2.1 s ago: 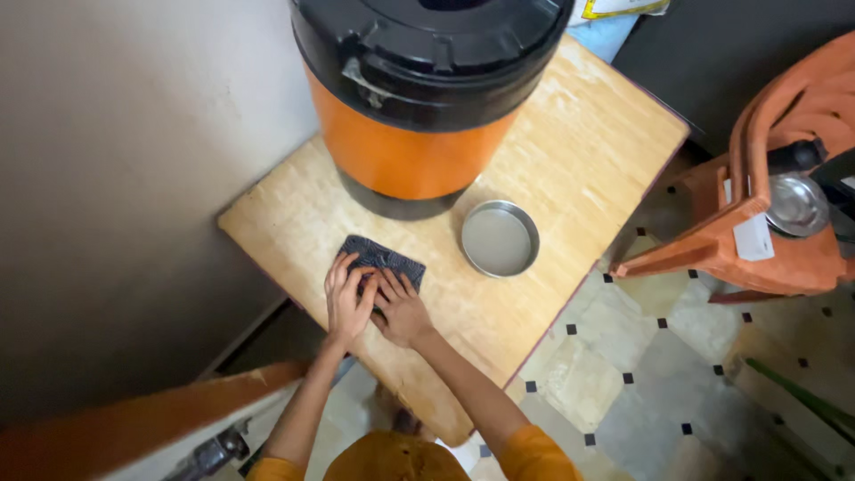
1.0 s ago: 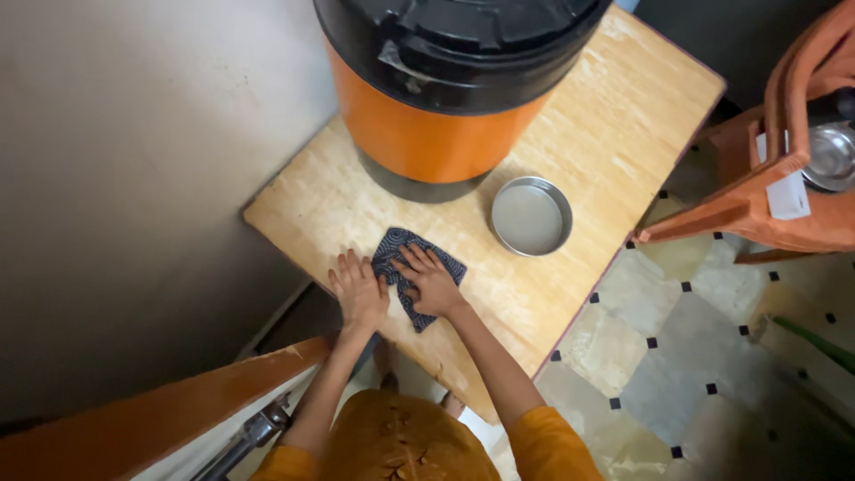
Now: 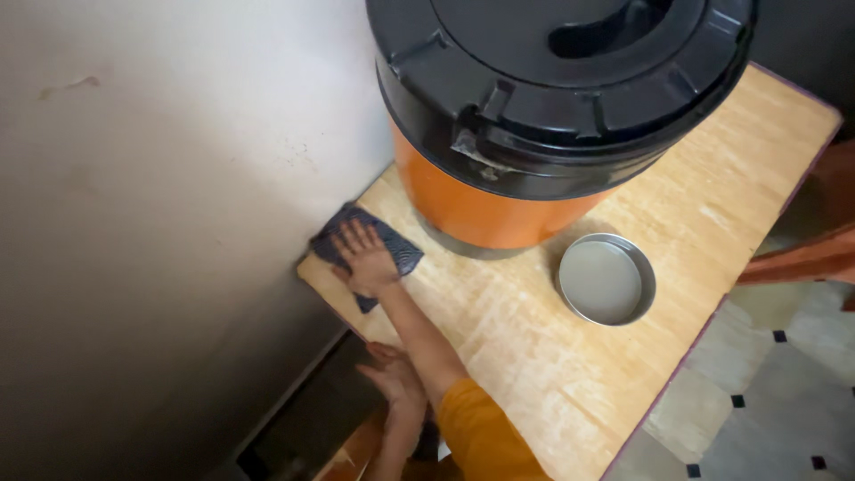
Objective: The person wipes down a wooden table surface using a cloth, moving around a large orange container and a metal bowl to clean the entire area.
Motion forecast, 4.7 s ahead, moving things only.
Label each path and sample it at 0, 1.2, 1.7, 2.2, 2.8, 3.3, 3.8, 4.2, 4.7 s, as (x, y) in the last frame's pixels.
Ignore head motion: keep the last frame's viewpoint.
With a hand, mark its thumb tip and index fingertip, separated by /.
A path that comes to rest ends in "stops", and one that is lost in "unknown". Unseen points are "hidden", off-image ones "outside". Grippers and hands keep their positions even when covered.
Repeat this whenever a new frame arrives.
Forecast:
dark patterned cloth: (365, 254) (524, 374) (407, 289) (453, 308) (542, 380) (453, 416) (493, 404) (495, 400) (438, 319)
left hand: (401, 364)/(373, 344) (398, 356)/(367, 337) (403, 327)/(376, 340) (413, 330)/(360, 334) (391, 331)/(355, 339) (379, 331)/(339, 340) (381, 329)/(344, 338) (384, 330)/(347, 337) (362, 348)/(351, 355)
right hand: (332, 269)/(335, 235) (488, 373)/(512, 344) (374, 306)/(379, 275) (420, 319)/(430, 285) (480, 401)/(524, 353) (431, 441)/(427, 411) (539, 402)/(557, 376) (453, 418)/(473, 364) (405, 321)/(415, 286)

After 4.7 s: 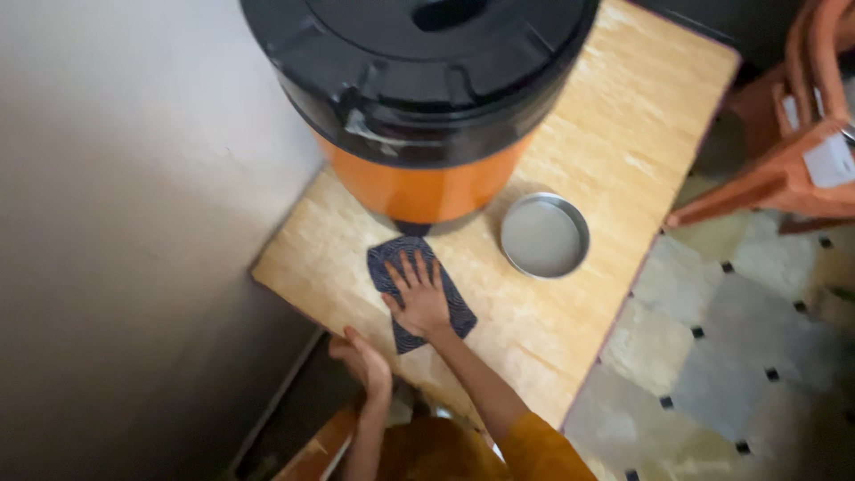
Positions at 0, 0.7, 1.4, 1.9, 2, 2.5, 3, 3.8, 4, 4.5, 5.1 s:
dark patterned cloth: (417, 291) (317, 283) (493, 321) (480, 336) (459, 333) (459, 368) (558, 323) (472, 385) (479, 406) (473, 376) (497, 366)
left hand: (348, 328)/(340, 337) (334, 329)/(337, 335) (325, 339)/(331, 339) (332, 333)/(333, 331) (331, 332)/(333, 331) (361, 319)/(333, 319) (373, 319)/(334, 323) (372, 319)/(340, 322) (375, 320)/(340, 317) (384, 317)/(361, 309) (374, 321)/(338, 322)
right hand: (384, 297)/(389, 263) (295, 311)/(275, 290) (467, 327)/(465, 297) (449, 333)/(460, 302) (426, 333)/(438, 300) (436, 412)/(434, 364) (532, 330)/(549, 300) (474, 414)/(452, 382) (483, 434)/(466, 404) (486, 382)/(503, 357) (464, 392)/(469, 347)

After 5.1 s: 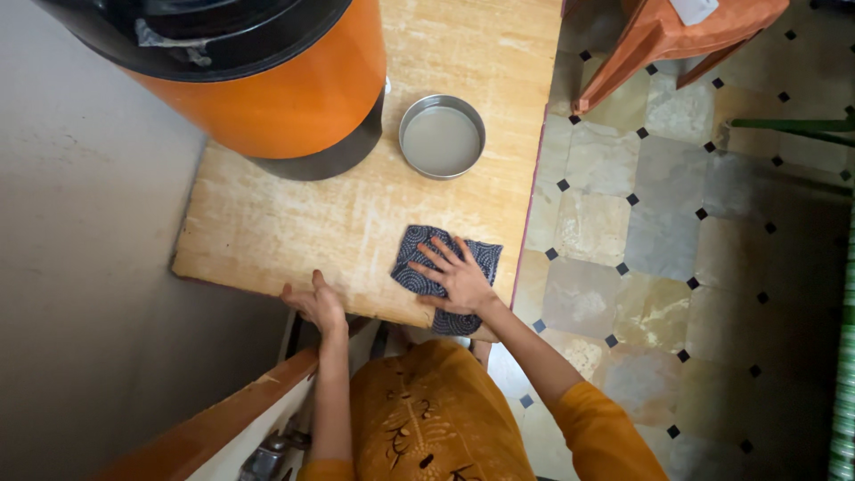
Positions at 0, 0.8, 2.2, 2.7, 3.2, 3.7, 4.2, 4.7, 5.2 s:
dark patterned cloth: (448, 274) (448, 255) (408, 242) (460, 261) (450, 273) (453, 258) (411, 297) (436, 250) (429, 265)
left hand: (316, 271)/(285, 285) (313, 274)/(286, 295) (322, 275)/(282, 296) (315, 272)/(283, 292) (322, 274)/(287, 289) (367, 267)/(367, 257) (362, 265)/(366, 255) (365, 266)/(376, 251) (376, 269)/(386, 255)
right hand: (418, 303)/(411, 263) (412, 297)/(441, 231) (406, 276)/(393, 248) (466, 294)/(446, 273) (480, 254)/(503, 231) (442, 273)/(442, 249) (414, 312)/(407, 292) (424, 265)/(435, 244) (420, 285)/(417, 248)

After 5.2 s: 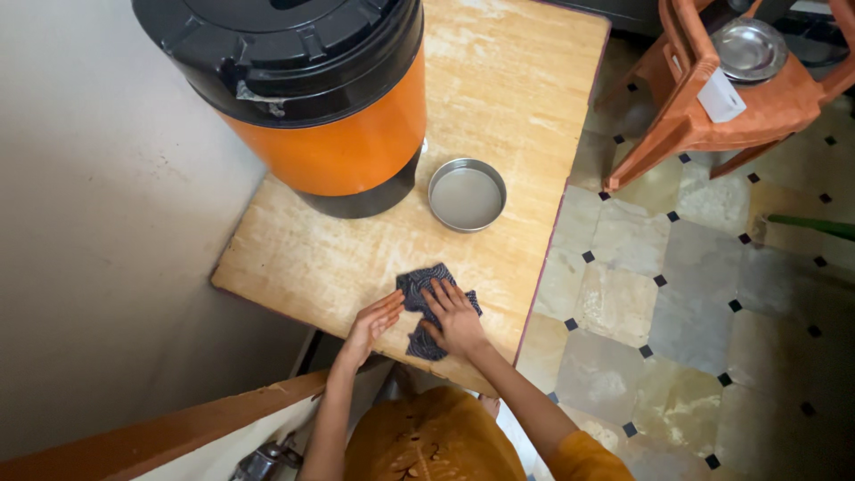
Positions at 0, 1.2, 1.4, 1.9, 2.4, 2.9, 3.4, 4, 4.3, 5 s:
dark patterned cloth: (434, 307) (511, 246) (505, 252) (427, 314) (410, 337) (414, 272) (386, 297) (402, 307) (401, 294) (398, 294)
left hand: (385, 305)/(397, 293) (373, 303)/(382, 292) (376, 307)/(383, 294) (378, 309)/(382, 292) (375, 310)/(379, 295) (372, 300)/(368, 280) (379, 308)/(366, 290) (391, 314)/(382, 303) (394, 312)/(383, 296) (388, 325)/(371, 309)
right hand: (423, 325)/(425, 289) (506, 253)/(517, 231) (494, 258)/(510, 233) (401, 331)/(426, 295) (412, 356)/(395, 335) (399, 294)/(399, 259) (380, 323)/(373, 294) (401, 326)/(390, 306) (401, 311)/(389, 292) (387, 311)/(385, 287)

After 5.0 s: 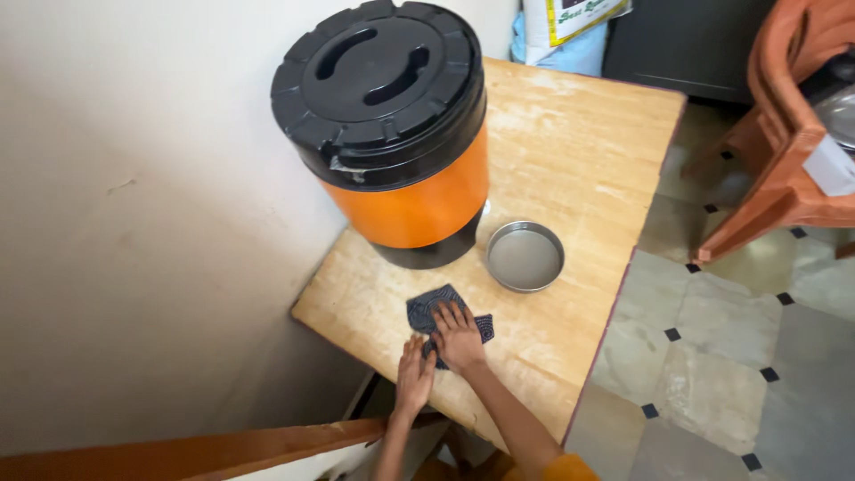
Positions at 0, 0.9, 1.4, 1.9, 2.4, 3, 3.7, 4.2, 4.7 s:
dark patterned cloth: (445, 322) (403, 203) (361, 208) (336, 214) (372, 176) (327, 206) (331, 208) (320, 231) (325, 239)
left hand: (433, 352)/(418, 334) (352, 240)/(316, 200) (269, 187)/(270, 167) (232, 209)/(232, 183) (314, 220)/(310, 227) (302, 234)/(287, 220) (288, 290)/(304, 245) (284, 236)/(269, 227) (260, 240)/(263, 220)
right hand: (433, 337)/(433, 314) (439, 203)/(415, 197) (445, 158)/(378, 160) (450, 183)/(383, 186) (394, 167)/(378, 136) (350, 153)/(326, 143) (346, 150)/(334, 151) (328, 209)/(290, 170) (353, 164)/(327, 170)

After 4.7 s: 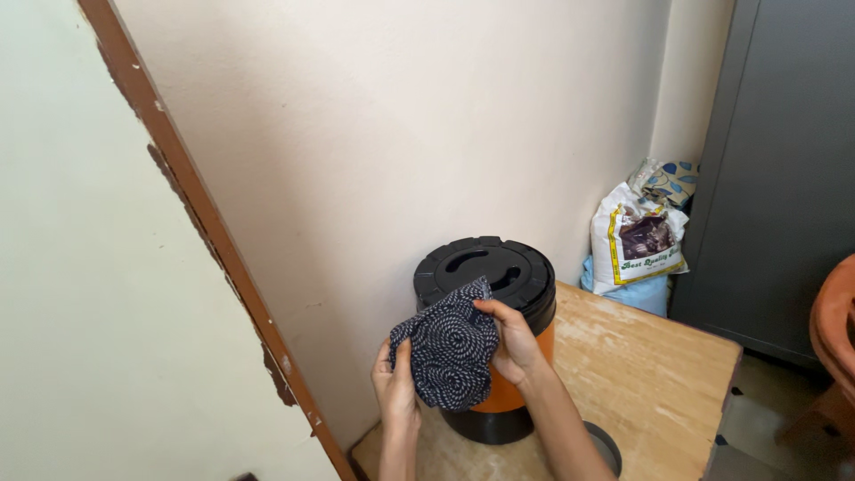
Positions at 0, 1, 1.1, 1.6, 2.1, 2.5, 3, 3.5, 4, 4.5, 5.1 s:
dark patterned cloth: (448, 346) (458, 355) (457, 360) (462, 363) (480, 375) (515, 449) outside outside outside outside outside
left hand: (406, 339)/(408, 329) (400, 348)/(417, 338) (405, 347)/(418, 334) (420, 354)/(418, 340) (447, 377)/(449, 374) (487, 442)/(487, 442) outside outside outside outside outside
right hand: (479, 303)/(463, 304) (499, 309)/(486, 310) (489, 319)/(480, 314) (470, 349)/(468, 328) (491, 344)/(488, 336) (526, 431)/(524, 411) outside outside outside outside outside/(582, 469)

